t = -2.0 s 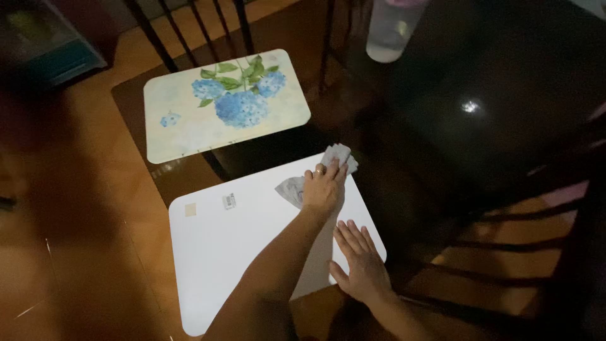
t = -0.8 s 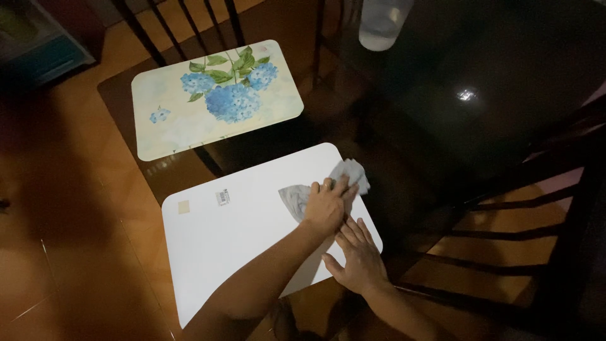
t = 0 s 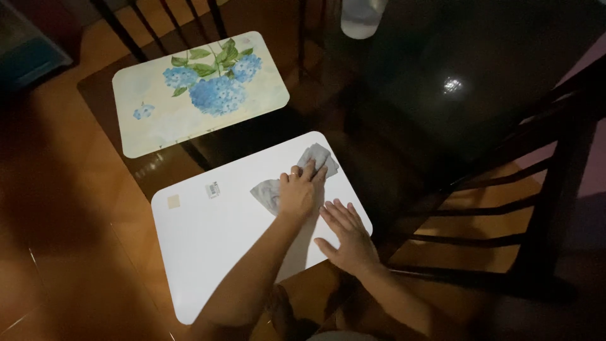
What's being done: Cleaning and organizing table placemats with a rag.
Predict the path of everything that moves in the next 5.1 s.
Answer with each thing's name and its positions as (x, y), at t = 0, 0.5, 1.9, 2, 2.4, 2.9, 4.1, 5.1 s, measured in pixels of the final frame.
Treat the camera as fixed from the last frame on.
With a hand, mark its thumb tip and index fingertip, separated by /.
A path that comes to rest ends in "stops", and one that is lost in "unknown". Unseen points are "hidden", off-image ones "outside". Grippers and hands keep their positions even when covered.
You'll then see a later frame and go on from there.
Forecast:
grey cleaning rag: (294, 178) (298, 179) (351, 239) (350, 243) (318, 265) (296, 280) (328, 250) (274, 289)
blue hydrangea placemat with white back: (259, 222) (259, 222) (259, 222) (259, 222) (259, 222) (259, 222) (259, 222) (282, 222)
left hand: (316, 186)/(325, 167) (322, 186)/(327, 169) (375, 253)/(377, 224) (373, 256)/(377, 228) (343, 279)/(343, 249) (329, 305)/(319, 258) (352, 264)/(356, 237) (303, 301)/(295, 265)
right hand: (316, 238)/(324, 207) (342, 158)/(329, 146) (336, 184)/(328, 138) (336, 186)/(328, 138) (337, 185)/(329, 138) (329, 186)/(329, 150) (331, 198)/(329, 172) (353, 183)/(350, 161)

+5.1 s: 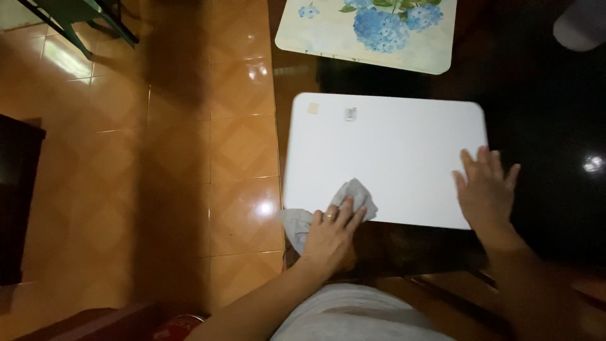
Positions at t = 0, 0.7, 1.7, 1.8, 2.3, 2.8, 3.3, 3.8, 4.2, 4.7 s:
grey cleaning rag: (329, 212) (315, 218) (296, 195) (295, 199) (305, 125) (308, 166) (319, 216) (300, 178) (301, 175) (296, 126)
blue hydrangea placemat with white back: (389, 158) (414, 158) (422, 160) (420, 159) (425, 161) (424, 161) (423, 163) (403, 170) (398, 166) (423, 82)
left hand: (348, 237)/(359, 205) (328, 244)/(344, 214) (312, 217)/(317, 180) (315, 231)/(318, 188) (324, 131)/(324, 109) (325, 179)/(329, 154) (324, 195)/(321, 187) (297, 152)/(293, 153) (301, 147)/(303, 145) (292, 96)/(294, 91)
right hand: (456, 173)/(468, 150) (387, 178)/(408, 154) (393, 179)/(415, 155) (394, 180)/(413, 155) (394, 180)/(415, 156) (396, 181)/(418, 156) (397, 180)/(418, 157) (475, 178)/(516, 166) (493, 169)/(506, 168) (533, 127)/(561, 116)

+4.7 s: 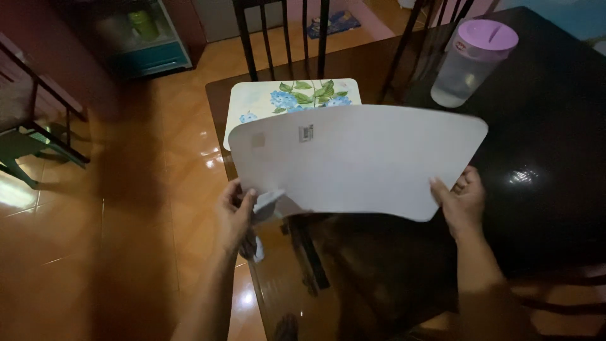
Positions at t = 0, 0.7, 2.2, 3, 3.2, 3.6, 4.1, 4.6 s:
grey cleaning rag: (260, 213) hidden (335, 178) (355, 168) (333, 161) (358, 173) (248, 172) (350, 169)
blue hydrangea placemat with white back: (350, 161) (339, 192) (326, 199) stops
left hand: (252, 190)/(254, 185) (252, 188)/(249, 182) (354, 178)/(357, 165) (376, 174)/(380, 165) (357, 165)/(359, 150) (378, 179)/(386, 164) (267, 168)/(269, 152) (361, 171)/(370, 156)
right hand: (436, 178)/(451, 166) (439, 176)/(432, 166) (399, 199)/(407, 188) (398, 198)/(399, 183) (397, 198)/(399, 182) (386, 201)/(396, 183) (385, 204)/(400, 186) (385, 203)/(409, 181)

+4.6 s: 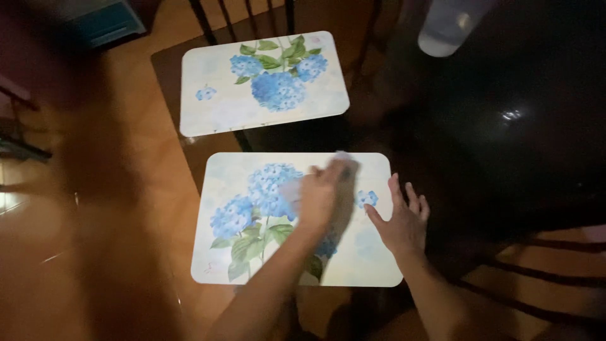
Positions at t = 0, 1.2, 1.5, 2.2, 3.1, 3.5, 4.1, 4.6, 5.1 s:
grey cleaning rag: (320, 182) (354, 191) (359, 175) (247, 183) (274, 241) (260, 233) (291, 222) (329, 225) (227, 251)
left hand: (334, 183)/(344, 163) (379, 207)/(388, 192) (385, 190)/(388, 166) (267, 176)/(265, 161) (299, 231)/(296, 223) (283, 226)/(283, 213) (309, 223)/(309, 210) (354, 222)/(352, 207) (245, 241)/(239, 219)
right hand: (369, 209)/(394, 179) (374, 218)/(407, 176) (372, 216)/(398, 178) (370, 207)/(390, 180) (371, 202)/(392, 175) stops

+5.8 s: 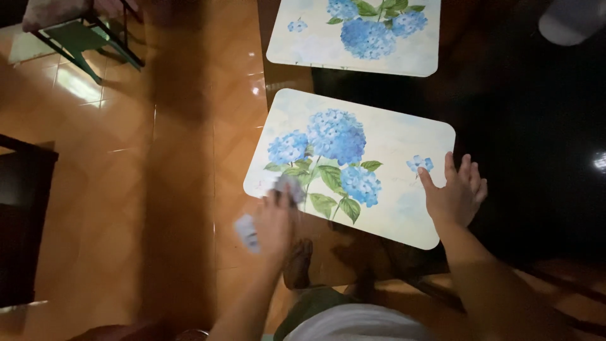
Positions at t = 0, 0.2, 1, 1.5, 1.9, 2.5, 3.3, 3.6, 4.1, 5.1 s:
grey cleaning rag: (269, 211) (277, 215) (322, 224) (380, 158) (403, 142) (404, 144) (370, 168) (371, 167) (399, 174) (300, 227)
blue hydrangea placemat with white back: (353, 164) (355, 164) (354, 162) (343, 169) (335, 169) (336, 171) (340, 170) (336, 170) (333, 171) (335, 166)
left hand: (284, 213)/(284, 185) (296, 220)/(296, 201) (343, 225)/(345, 213) (407, 159)/(414, 144) (430, 151)/(438, 141) (433, 159)/(441, 145) (396, 178)/(404, 157) (398, 177)/(404, 158) (428, 190)/(436, 173) (308, 244)/(330, 222)
right hand: (421, 171)/(453, 153) (421, 171)/(452, 152) (421, 169)/(453, 150) (416, 176)/(448, 157) (414, 186)/(442, 162) (413, 187)/(443, 164) (434, 169)/(447, 155) (432, 160)/(436, 135) stops

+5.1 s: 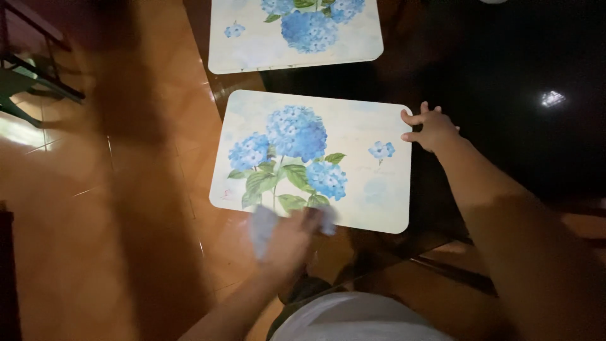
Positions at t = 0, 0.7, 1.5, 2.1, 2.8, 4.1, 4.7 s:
grey cleaning rag: (292, 225) (266, 204) (262, 214) (183, 209) (188, 206) (319, 126) (274, 126)
blue hydrangea placemat with white back: (314, 157) (317, 167) (332, 165) (335, 165) (335, 171) (336, 172) (340, 173)
left hand: (303, 241)/(321, 214) (277, 208)/(287, 181) (285, 216)/(289, 191) (190, 215)/(185, 191) (199, 210)/(198, 187) (344, 125)/(347, 116) (290, 122)/(291, 112)
right hand: (404, 138)/(403, 113) (323, 185)/(334, 157) (321, 169)/(331, 146) (305, 172)/(322, 140) (277, 194)/(286, 157) (285, 197)/(291, 163) (290, 199)/(292, 161)

